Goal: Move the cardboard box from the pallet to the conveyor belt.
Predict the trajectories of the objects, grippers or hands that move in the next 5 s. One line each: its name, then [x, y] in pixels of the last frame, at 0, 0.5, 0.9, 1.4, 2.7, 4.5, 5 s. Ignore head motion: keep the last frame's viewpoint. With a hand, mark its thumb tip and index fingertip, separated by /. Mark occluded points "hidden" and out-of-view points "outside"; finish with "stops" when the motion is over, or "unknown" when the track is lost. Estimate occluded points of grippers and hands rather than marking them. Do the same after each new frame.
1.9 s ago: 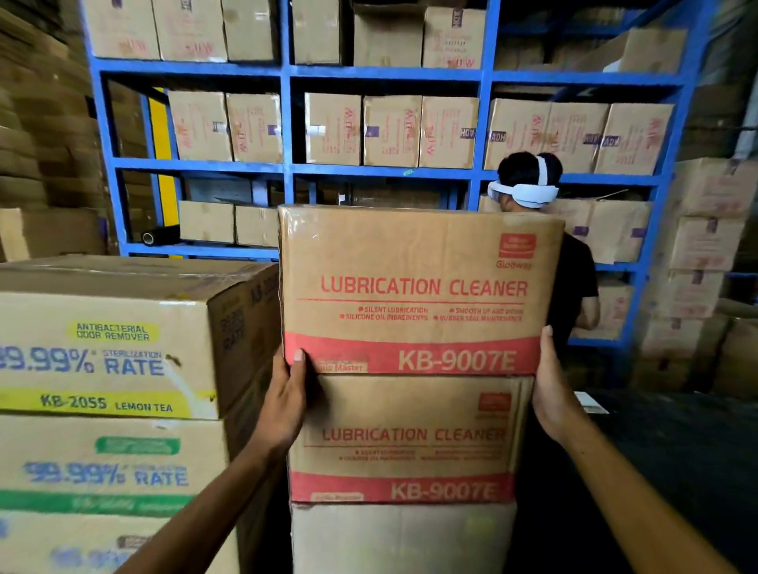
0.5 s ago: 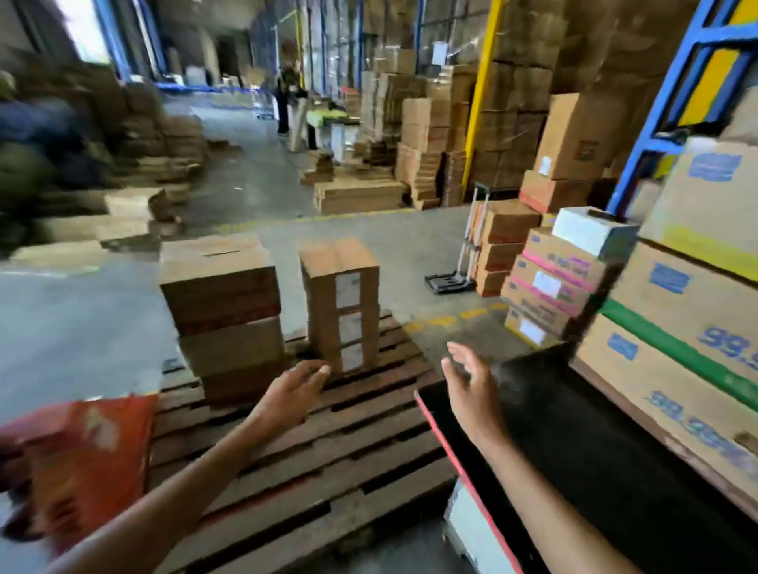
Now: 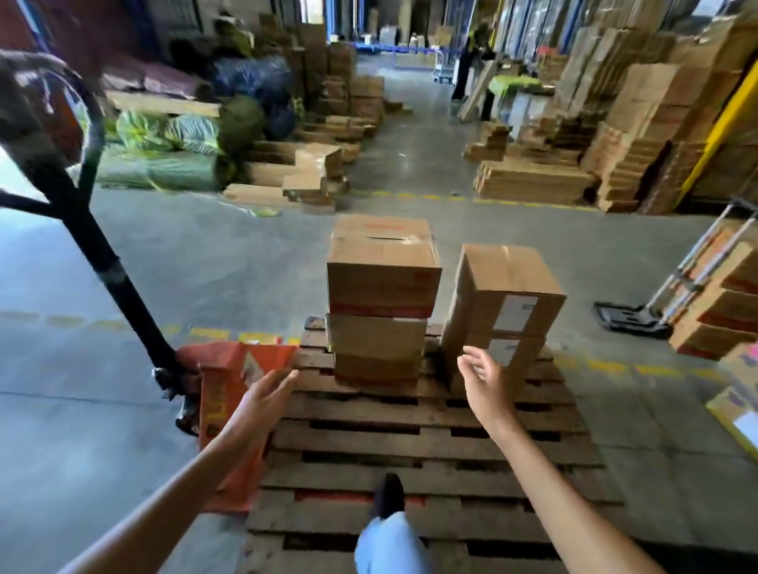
red-striped lubrication cleaner box: [383, 266] [383, 266] [384, 260] [424, 215] outside hidden hidden
right hand: [458, 357]/[457, 349] [432, 247]/[439, 253] [428, 247]/[434, 247] [487, 225]/[520, 222] unknown

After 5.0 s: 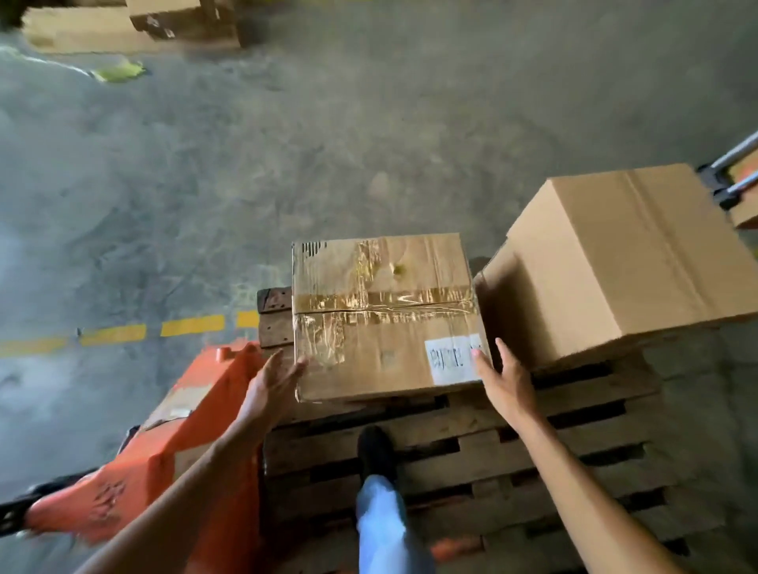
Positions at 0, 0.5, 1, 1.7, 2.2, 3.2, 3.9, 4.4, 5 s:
yellow-striped taped cleaner box: [385, 317] [386, 326] [470, 420] hidden hidden hidden hidden hidden hidden
right hand: [474, 353]/[496, 343] [462, 333]/[464, 318] outside unknown

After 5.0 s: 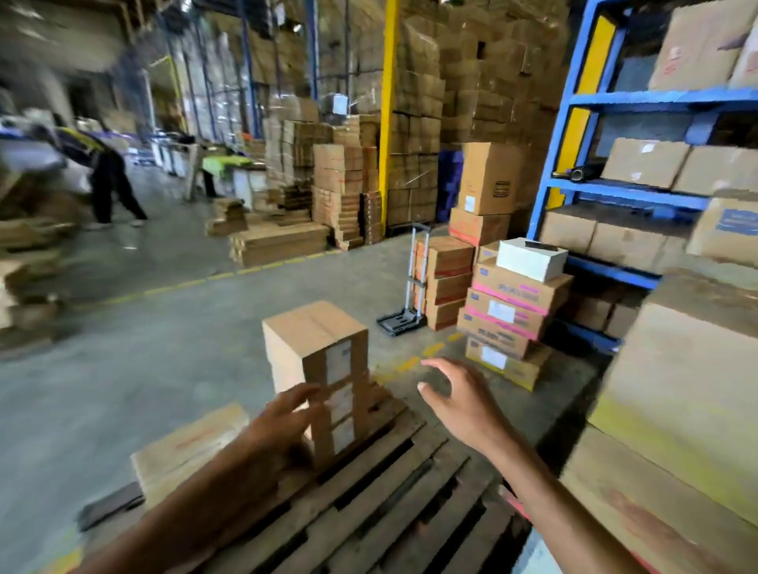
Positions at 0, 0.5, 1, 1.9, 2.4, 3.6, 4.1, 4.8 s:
red-striped lubrication cleaner box: [189, 452] [189, 452] [189, 452] [146, 411] [5, 328] outside outside outside
left hand: [332, 399]/[327, 387] [124, 473]/[129, 472] [151, 478]/[141, 500] [97, 464]/[75, 479] outside outside outside outside
right hand: [419, 385]/[420, 365] [255, 420]/[261, 407] [245, 433]/[260, 427] [214, 394]/[214, 378] [241, 307]/[269, 257] outside outside outside

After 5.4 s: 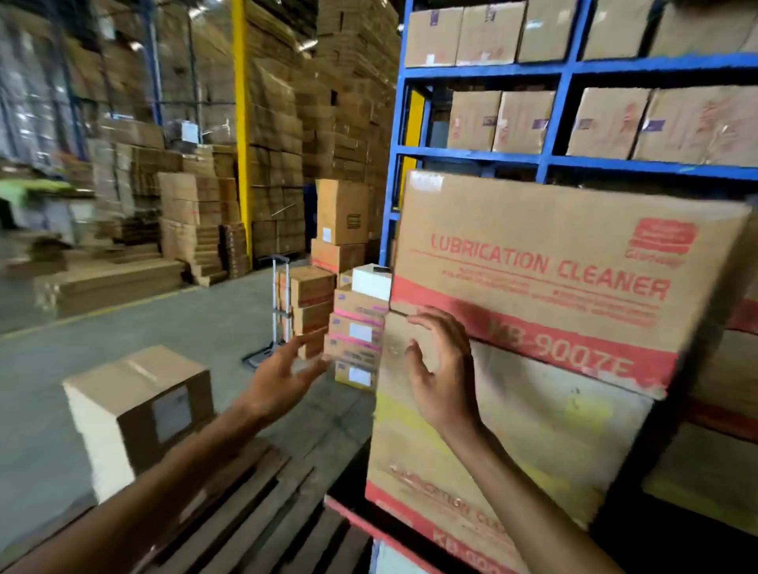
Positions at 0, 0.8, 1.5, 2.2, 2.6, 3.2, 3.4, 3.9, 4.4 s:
plain brown box with white label: [140, 396] [140, 396] [140, 396] [72, 380] outside outside outside outside outside
left hand: [332, 356]/[322, 339] outside [107, 381]/[97, 411] outside outside outside outside outside outside
right hand: [415, 343]/[408, 321] [159, 435]/[176, 406] [181, 357]/[195, 357] [119, 342]/[132, 334] [59, 348]/[81, 315] outside outside outside outside

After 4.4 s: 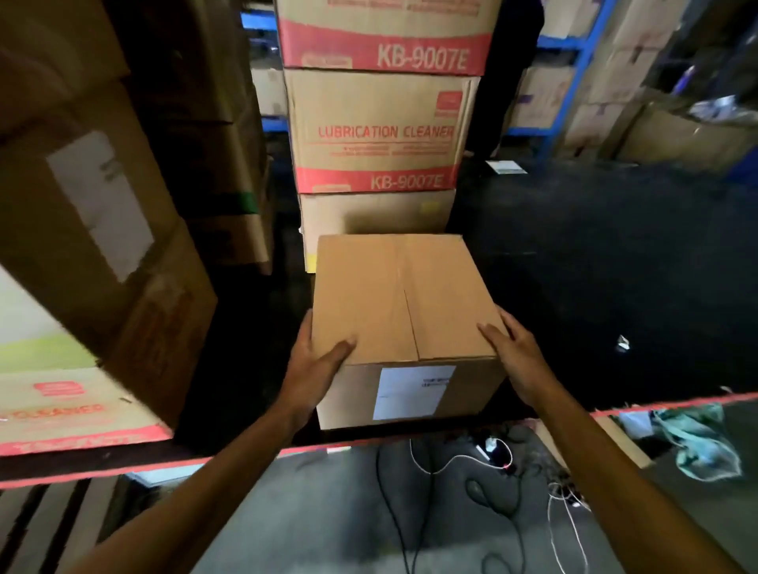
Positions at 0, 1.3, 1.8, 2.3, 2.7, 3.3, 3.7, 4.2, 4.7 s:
plain brown box with white label: [405, 329] [435, 363] stops
left hand: [354, 337]/[325, 308] outside unknown
right hand: [480, 323]/[485, 304] [93, 552]/[90, 503] outside outside outside outside outside unknown

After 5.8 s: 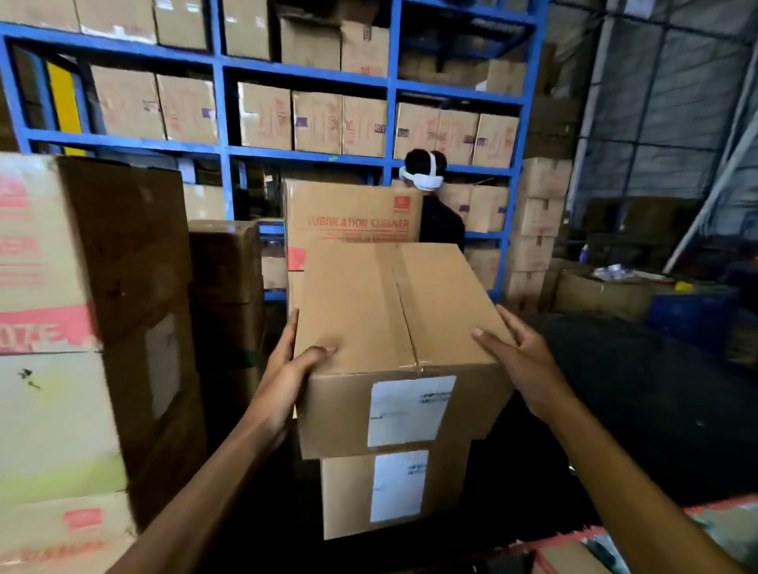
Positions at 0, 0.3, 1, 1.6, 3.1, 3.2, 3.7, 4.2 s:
plain brown box with white label: [400, 346] [395, 365] [403, 357] [386, 376] hidden hidden hidden hidden
left hand: [336, 348]/[306, 303] [349, 343]/[328, 321] [351, 342]/[343, 323] [132, 558]/[97, 533] outside outside outside unknown
right hand: [474, 326]/[495, 300] [444, 331]/[461, 318] [451, 327]/[464, 319] [233, 442]/[218, 437] outside outside outside outside

